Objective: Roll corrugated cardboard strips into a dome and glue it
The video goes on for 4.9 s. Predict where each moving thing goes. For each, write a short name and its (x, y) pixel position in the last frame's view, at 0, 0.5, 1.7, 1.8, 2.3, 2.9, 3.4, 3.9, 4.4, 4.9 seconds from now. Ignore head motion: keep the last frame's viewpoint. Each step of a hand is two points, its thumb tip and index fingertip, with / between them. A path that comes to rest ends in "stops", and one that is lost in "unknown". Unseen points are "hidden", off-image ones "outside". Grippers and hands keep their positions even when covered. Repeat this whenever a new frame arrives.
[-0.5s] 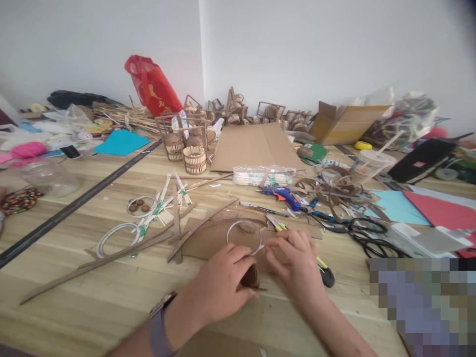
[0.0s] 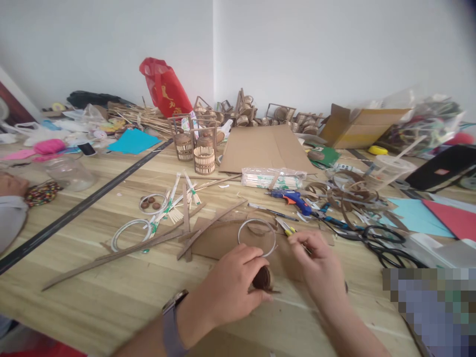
rolled corrugated cardboard coil: (263, 279) (260, 265) (262, 263) (262, 263) (261, 264) (261, 269) (266, 277) (258, 260) stops
thin white tape roll: (257, 238) (240, 228) stops
small piece of white tape: (292, 241) (279, 260) (272, 261) (271, 260) (268, 258) (269, 269) (274, 277) (265, 255) stops
left hand: (271, 301)/(269, 270) (265, 283)/(268, 254) (274, 283)/(274, 257) (275, 282)/(275, 258) (268, 283)/(272, 256) (268, 285)/(271, 260) (270, 294)/(274, 273) (255, 270)/(261, 247) (253, 272)/(264, 253) (253, 273)/(263, 253)
right hand: (295, 239)/(293, 243) (286, 256)/(282, 255) (274, 263)/(271, 259) (272, 263)/(269, 258) (268, 264)/(265, 247) (264, 277)/(261, 264) (273, 288)/(264, 265) (268, 268)/(268, 275) (272, 266)/(264, 269) (272, 264)/(263, 270)

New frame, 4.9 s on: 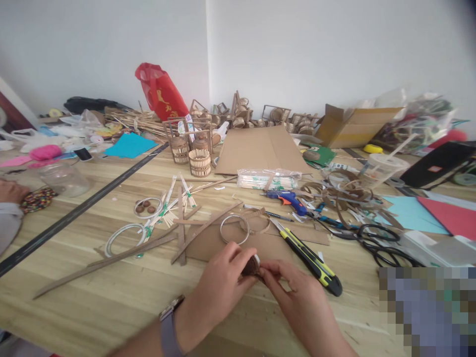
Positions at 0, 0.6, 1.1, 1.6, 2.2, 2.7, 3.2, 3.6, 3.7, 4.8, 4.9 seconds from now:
right hand: (264, 265)/(256, 272) (265, 268)/(254, 272) (266, 269)/(256, 273) (266, 267)/(258, 275) (265, 268)/(255, 273) (266, 268)/(255, 270) (265, 272)/(260, 280) (267, 274)/(266, 284) (268, 273)/(267, 282) (264, 269)/(257, 275) (265, 267)/(258, 275)

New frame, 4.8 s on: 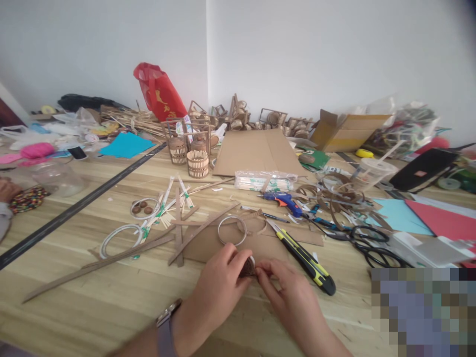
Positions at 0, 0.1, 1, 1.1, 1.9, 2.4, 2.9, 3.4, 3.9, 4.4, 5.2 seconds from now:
rolled corrugated cardboard coil: (247, 267) (247, 268) (252, 269) (251, 273) (253, 277) (242, 258) (251, 257) (248, 261) (239, 249) (247, 264) (251, 282)
small piece of white tape: (252, 261) (253, 262) (258, 264) (263, 263) (334, 237) hidden hidden hidden hidden hidden hidden
left hand: (239, 275)/(251, 258) (240, 275)/(252, 257) (241, 275)/(254, 260) (243, 278)/(257, 262) (253, 292)/(259, 260) (240, 267)/(243, 239) (250, 267)/(251, 239) (256, 259)/(253, 259) (245, 247)/(246, 252) (252, 264)/(253, 264) (259, 286)/(258, 290)
right hand: (261, 269)/(254, 275) (262, 268)/(255, 275) (270, 269)/(269, 279) (275, 265)/(274, 275) (346, 237)/(340, 234) (260, 261)/(257, 260) (254, 264)/(253, 278) (257, 272)/(254, 270) (263, 282)/(252, 275) (269, 280)/(261, 277) (266, 287)/(264, 287)

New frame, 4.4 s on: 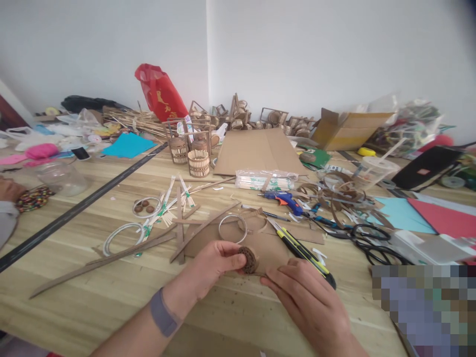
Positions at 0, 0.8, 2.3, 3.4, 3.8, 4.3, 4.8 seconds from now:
rolled corrugated cardboard coil: (247, 261) (251, 278) (254, 264) (261, 296) (238, 246) (238, 246) (244, 253)
left hand: (252, 260)/(253, 261) (259, 282)/(258, 286) (256, 270)/(258, 266) (266, 311)/(263, 301) (245, 248)/(244, 247) (247, 250)/(241, 241) (254, 264)/(251, 244)
right hand: (269, 277)/(260, 274) (265, 283)/(264, 283) (256, 267)/(256, 267) (257, 298)/(254, 292) (265, 231)/(260, 222) unknown

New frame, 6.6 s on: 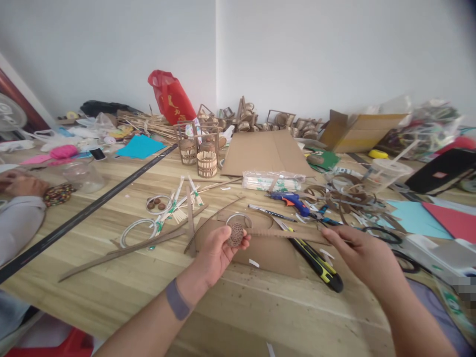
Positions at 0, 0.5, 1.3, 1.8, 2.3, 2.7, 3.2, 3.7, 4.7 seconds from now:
rolled corrugated cardboard coil: (236, 235) (255, 254) (261, 265) (260, 267) (259, 267) (258, 270) (256, 262) (263, 275) (259, 281)
long corrugated cardboard strip: (297, 235) (311, 245) (303, 260) (310, 262) (311, 267) (314, 269) (308, 255) (294, 250) (280, 248)
left hand: (232, 224)/(243, 233) (258, 258)/(264, 256) (262, 268)/(272, 273) (261, 269)/(271, 272) (266, 266)/(271, 258) (264, 264)/(263, 255) (272, 273)/(264, 259) (268, 277)/(273, 281) (275, 306)/(271, 283)
right hand: (323, 233)/(330, 244) (274, 249)/(263, 241) (273, 266)/(261, 256) (272, 269)/(260, 258) (270, 270)/(259, 255) (270, 272)/(256, 257) (278, 275)/(262, 269) (280, 275)/(265, 271) (278, 284)/(264, 273)

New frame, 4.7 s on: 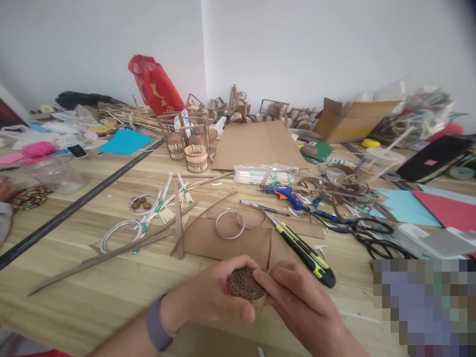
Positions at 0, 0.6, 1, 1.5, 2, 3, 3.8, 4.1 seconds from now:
rolled corrugated cardboard coil: (247, 286) (247, 282) (245, 264) (248, 273) (240, 255) (231, 241) (239, 277) (236, 267)
thin white tape roll: (230, 224) (230, 224) (230, 224) (230, 224) (230, 224) (228, 223) (239, 234) (233, 226)
long corrugated cardboard strip: (270, 248) (265, 246) (281, 242) (275, 241) (287, 236) (274, 220) (311, 301) (302, 279)
left hand: (261, 320)/(260, 286) (266, 320)/(257, 283) (262, 281)/(255, 258) (264, 294)/(261, 265) (255, 275)/(253, 250) (235, 258)/(241, 235) (241, 300)/(248, 268) (238, 284)/(243, 257)
right hand: (267, 286)/(253, 275) (263, 280)/(253, 275) (273, 274)/(256, 266) (273, 277)/(258, 272) (274, 270)/(265, 267) (238, 240)/(232, 233) (269, 241)/(264, 227) (270, 239)/(263, 228)

